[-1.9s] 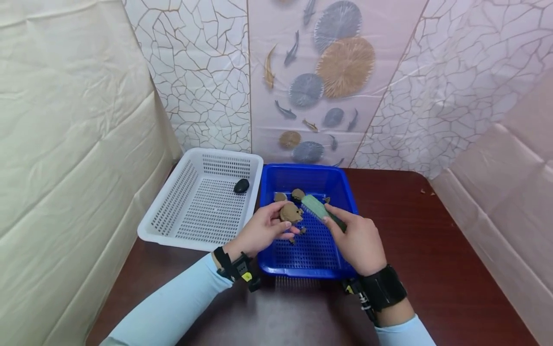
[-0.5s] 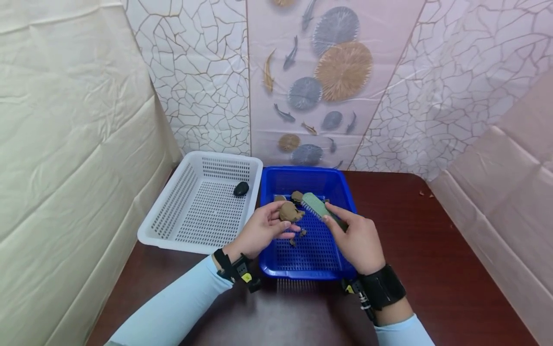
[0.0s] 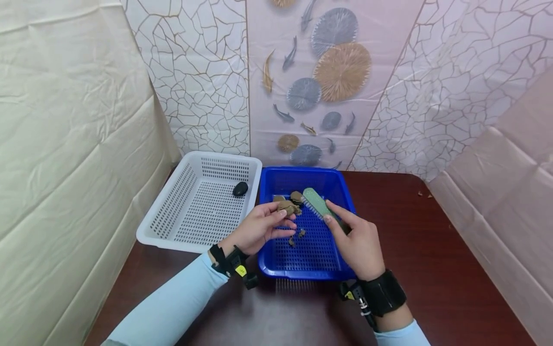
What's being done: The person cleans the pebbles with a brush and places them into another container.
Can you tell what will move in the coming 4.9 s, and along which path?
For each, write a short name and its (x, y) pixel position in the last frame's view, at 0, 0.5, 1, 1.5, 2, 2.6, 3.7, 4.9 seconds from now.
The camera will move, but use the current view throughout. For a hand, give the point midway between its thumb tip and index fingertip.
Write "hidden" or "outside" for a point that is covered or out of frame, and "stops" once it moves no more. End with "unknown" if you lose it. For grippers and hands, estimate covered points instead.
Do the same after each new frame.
green scrub brush: (319, 206) (316, 206) (328, 214) (311, 212) (316, 217) (318, 211) (316, 211) (316, 206)
right hand: (329, 210) (328, 211) (339, 215) (325, 215) (326, 219) (328, 215) (328, 214) (331, 210)

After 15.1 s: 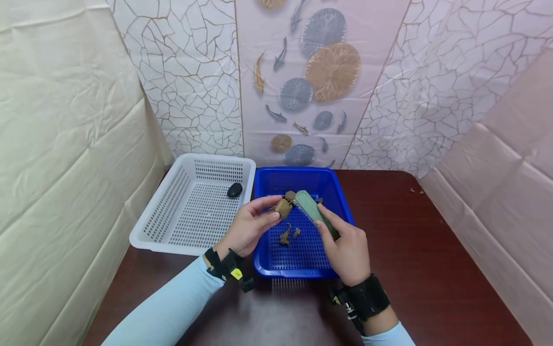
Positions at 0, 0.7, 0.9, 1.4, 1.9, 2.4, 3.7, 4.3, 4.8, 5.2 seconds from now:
left hand: (285, 206) (281, 200) (280, 201) (285, 205) (284, 205) (283, 200) (278, 194) (282, 200) stops

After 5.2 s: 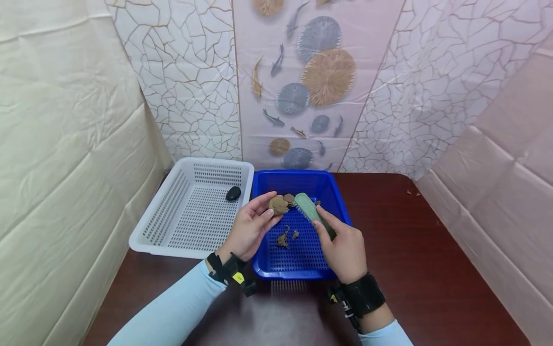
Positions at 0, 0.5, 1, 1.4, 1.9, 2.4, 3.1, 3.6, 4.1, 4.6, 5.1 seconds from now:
green scrub brush: (309, 210) (307, 209) (307, 207) (313, 207) (299, 213) (302, 213) (307, 210) (305, 214) (311, 214) (298, 215) (304, 210)
left hand: (281, 202) (283, 204) (281, 202) (282, 202) (281, 202) (280, 201) (280, 205) (285, 205) (287, 206) (291, 209) (283, 200)

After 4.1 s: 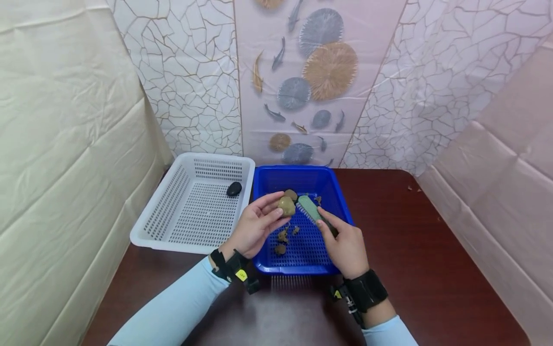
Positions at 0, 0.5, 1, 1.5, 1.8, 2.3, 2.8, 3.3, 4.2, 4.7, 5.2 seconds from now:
green scrub brush: (312, 210) (299, 211) (305, 207) (306, 204) (314, 206) (316, 206) (320, 207) (320, 207) (329, 209) (333, 212) (335, 213)
olive-brown pebble: (286, 206) (284, 206) (282, 202) (282, 205) (246, 180) (226, 195) (228, 203) stops
left hand: (288, 202) (292, 206) (284, 196) (281, 198) (250, 175) (232, 188) (233, 198) (235, 197) (294, 208) unknown
right hand: (321, 212) (313, 213) (317, 208) (319, 207) (327, 209) (329, 211) (333, 213) (333, 214) (342, 217) (346, 220) (348, 221)

